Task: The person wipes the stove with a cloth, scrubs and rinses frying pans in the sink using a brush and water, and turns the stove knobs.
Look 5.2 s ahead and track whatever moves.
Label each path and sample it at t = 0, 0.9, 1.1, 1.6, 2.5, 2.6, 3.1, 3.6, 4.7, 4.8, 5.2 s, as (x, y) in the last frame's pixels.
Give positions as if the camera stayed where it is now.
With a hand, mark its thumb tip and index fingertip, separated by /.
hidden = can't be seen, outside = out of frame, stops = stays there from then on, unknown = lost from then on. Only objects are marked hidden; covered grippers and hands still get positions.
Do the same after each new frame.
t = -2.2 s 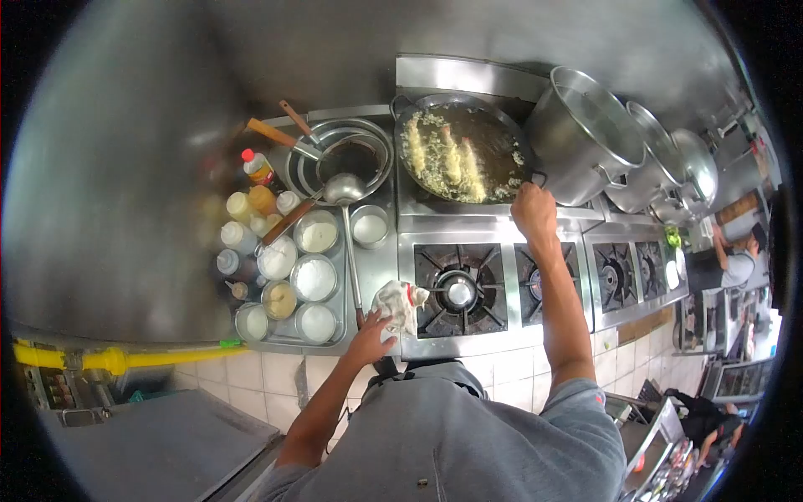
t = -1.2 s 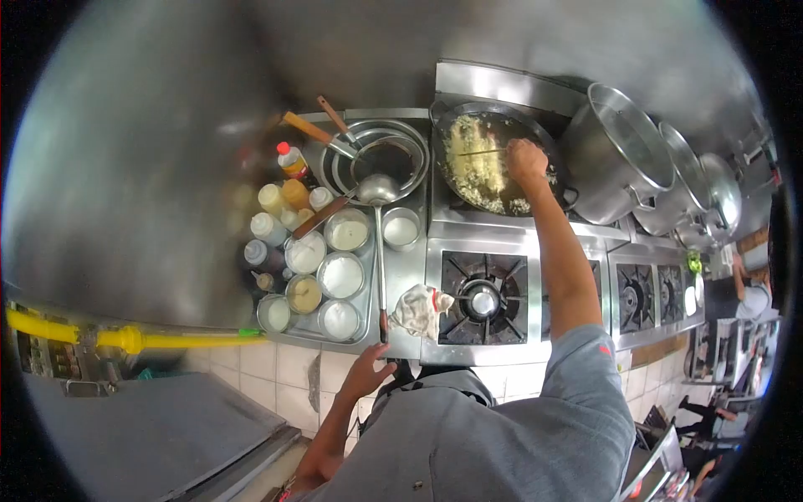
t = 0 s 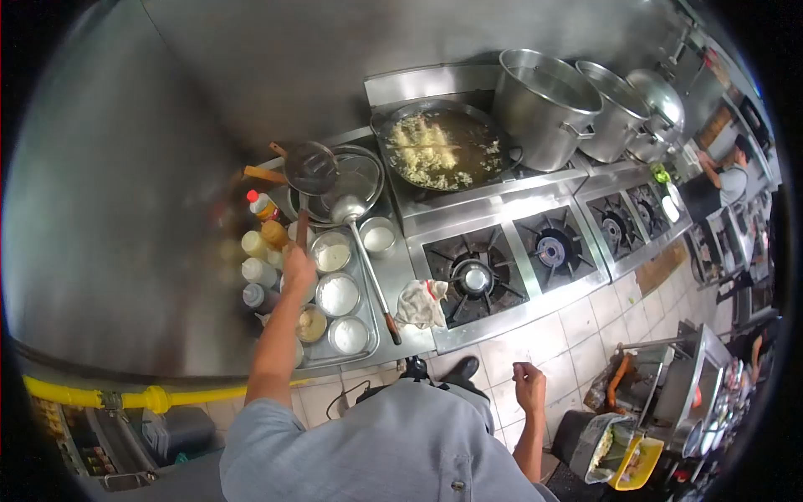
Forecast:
white cloth with red trim: (422, 302) (422, 302) (422, 302) (435, 307) (525, 309) (470, 326) (535, 286) (551, 304) (433, 296) (444, 327) (498, 330)
mesh skimmer with wooden handle: (309, 179) (422, 147) (426, 157) stops
left hand: (307, 256)/(296, 246) (425, 208)/(406, 193) (407, 225)/(408, 234) (431, 312)/(431, 297) (463, 387)/(457, 384) (466, 396)/(461, 394) (421, 416)/(417, 418) (474, 376)/(464, 376) (410, 398)/(405, 388) (427, 378)/(418, 363) (509, 339)/(513, 317)
right hand: (518, 366)/(517, 365) (531, 404)/(530, 403) (522, 400)/(520, 400) (457, 358)/(459, 351) (519, 321)/(525, 309) (472, 339)/(472, 329) (543, 289)/(540, 281) (560, 309)/(556, 303) (429, 310)/(428, 298) (441, 344)/(441, 340) (520, 342)/(522, 328)

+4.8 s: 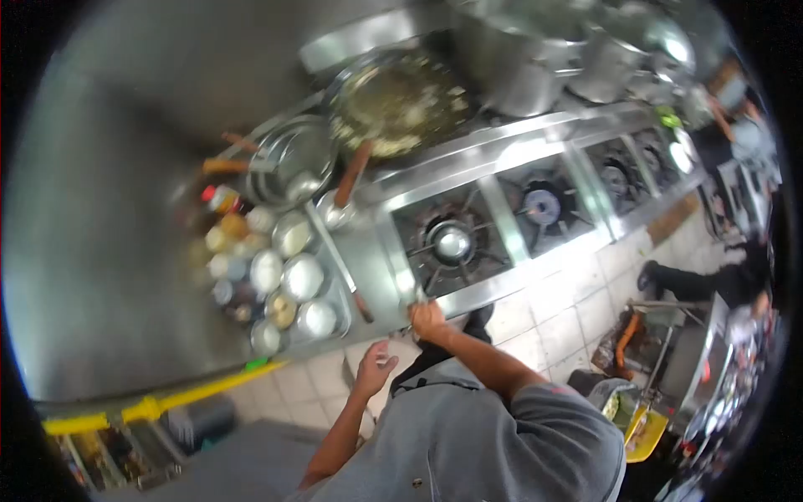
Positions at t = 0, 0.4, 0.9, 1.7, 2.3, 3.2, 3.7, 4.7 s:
white cloth with red trim: (419, 300) (479, 315) (629, 330) (688, 251) (692, 206) (669, 288) (636, 353) (543, 396)
white square plate: (680, 157) (680, 157) (680, 157) (680, 157) (680, 157) (687, 181) (662, 244) (468, 277)
left hand: (395, 363)/(386, 345) (476, 325)/(481, 299) (624, 334)/(627, 313) (685, 246)/(682, 245) (691, 205)/(688, 198) (666, 264)/(655, 261) (639, 341)/(622, 360) (542, 400)/(532, 402)
right hand: (414, 321)/(415, 316) (495, 324)/(498, 306) (629, 333)/(628, 325) (694, 253)/(693, 243) (695, 192)/(691, 193) (688, 198)/(690, 202) (670, 237)/(673, 241) (491, 284)/(499, 288)

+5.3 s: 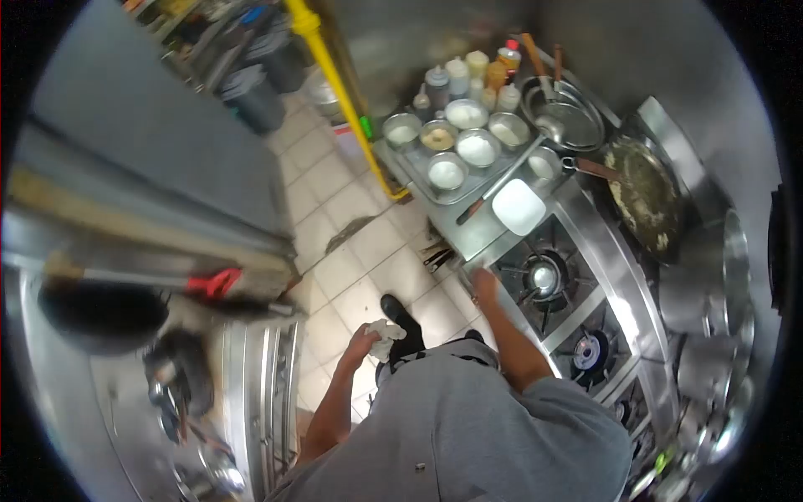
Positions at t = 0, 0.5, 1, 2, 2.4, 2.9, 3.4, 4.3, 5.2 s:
white cloth with red trim: (385, 336) (505, 239) (512, 248) (512, 248) (512, 248) hidden hidden hidden hidden
left hand: (380, 335)/(380, 326) (367, 249)/(373, 240) (320, 237)/(320, 239) (439, 391)/(448, 385) (450, 383)/(458, 375) (485, 496)/(491, 492) outside outside outside
right hand: (468, 272)/(468, 273) (488, 251)/(517, 251) (410, 380)/(409, 386) outside (344, 462)/(345, 462) outside outside outside outside

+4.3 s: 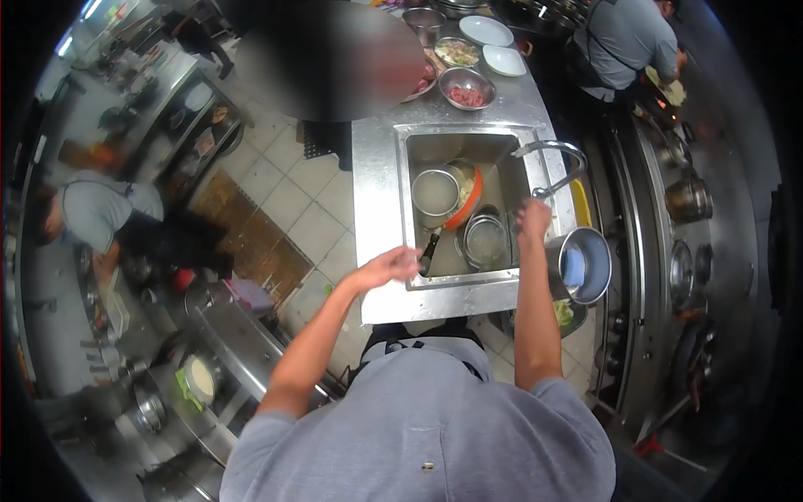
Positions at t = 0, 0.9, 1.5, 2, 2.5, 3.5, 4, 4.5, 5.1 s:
orange frying pan: (462, 195) (462, 195) (462, 195) (481, 198) (485, 230) (473, 232) (451, 205) (445, 220) (442, 219)
bamboo wok brush: hidden hidden hidden hidden (496, 372) (507, 395) (524, 330) (457, 242) (441, 230)
left hand: (416, 268)/(421, 252) (504, 155)/(508, 158) (460, 215)/(451, 213) (469, 229)/(470, 232) (466, 254)/(468, 257) (441, 272)/(441, 274) (396, 267)/(395, 263) (402, 289)/(387, 283) (408, 290)/(402, 287)
right hand: (524, 194)/(523, 194) (584, 333)/(576, 334) (459, 304)/(456, 304) (473, 302)/(470, 302) (500, 375)/(495, 378) (504, 421)/(509, 411) (543, 370)/(542, 345) (480, 277)/(479, 246) (469, 261)/(455, 229)

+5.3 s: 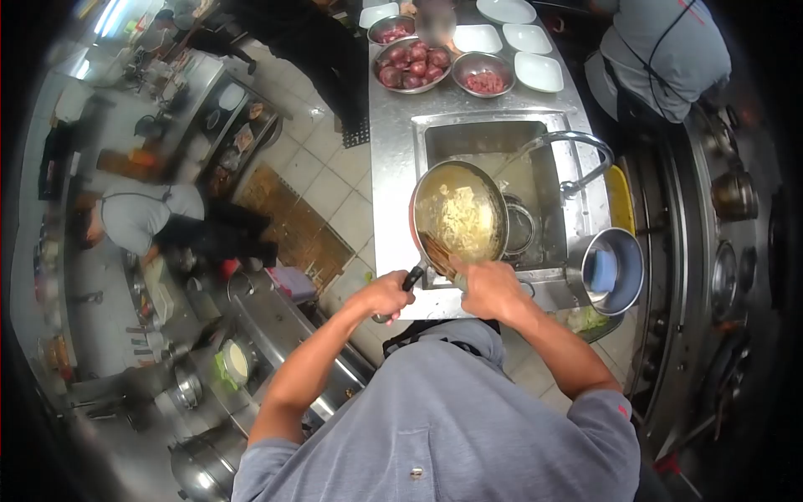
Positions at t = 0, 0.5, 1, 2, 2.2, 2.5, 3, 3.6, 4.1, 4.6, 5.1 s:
bamboo wok brush: (445, 261) (441, 232) (458, 235) (458, 263) (473, 230) (455, 198) (466, 272) (451, 254) (460, 224) (463, 241) (452, 261)
right hand: (467, 276)/(457, 249) (455, 264)/(449, 240) (470, 267)/(469, 246) (475, 282)/(481, 275) (471, 264)/(478, 256) (442, 215)/(449, 204) (484, 291)/(476, 257) (479, 280)/(462, 245) (477, 263)/(464, 234) (472, 278)/(475, 248) (475, 281)/(477, 253)

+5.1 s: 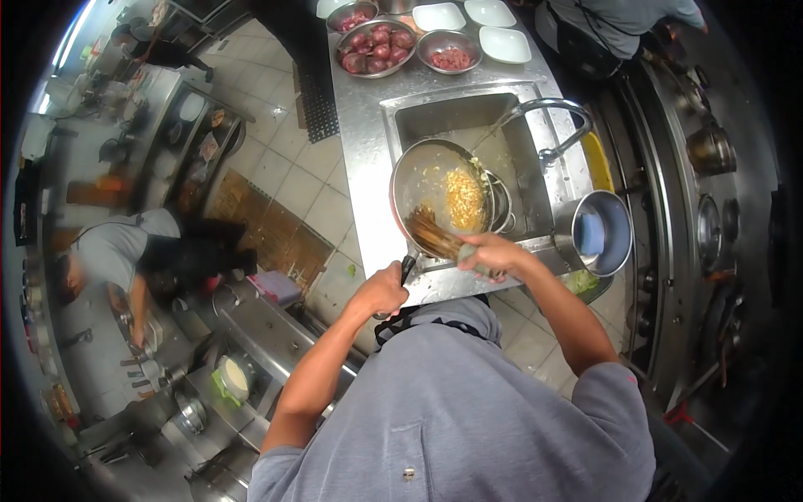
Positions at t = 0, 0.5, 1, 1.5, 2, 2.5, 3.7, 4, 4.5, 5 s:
orange frying pan: (442, 198) (439, 195) (438, 196) (443, 176) (436, 125) (434, 184) (436, 198) (433, 197) (434, 200) (450, 193)
bamboo wok brush: (442, 241) (422, 197) (458, 176) (474, 207) (500, 163) (482, 188) (416, 235) (412, 213) (442, 248) (473, 238)
left hand: (400, 291)/(397, 283) (400, 289)/(398, 282) (399, 275)/(395, 271) (387, 247)/(386, 228) (361, 209)/(363, 190) (386, 264)/(387, 251) (388, 294)/(383, 282) (389, 294)/(383, 280) (372, 288)/(371, 271) (377, 277)/(380, 258)
right hand: (468, 258)/(465, 229) (428, 232)/(432, 193) (490, 207)/(474, 178) (496, 238)/(490, 202) (506, 167)/(504, 168) (504, 213)/(501, 178) (442, 258)/(413, 217) (435, 247)/(419, 202) (493, 252)/(450, 233) (491, 275)/(471, 243)

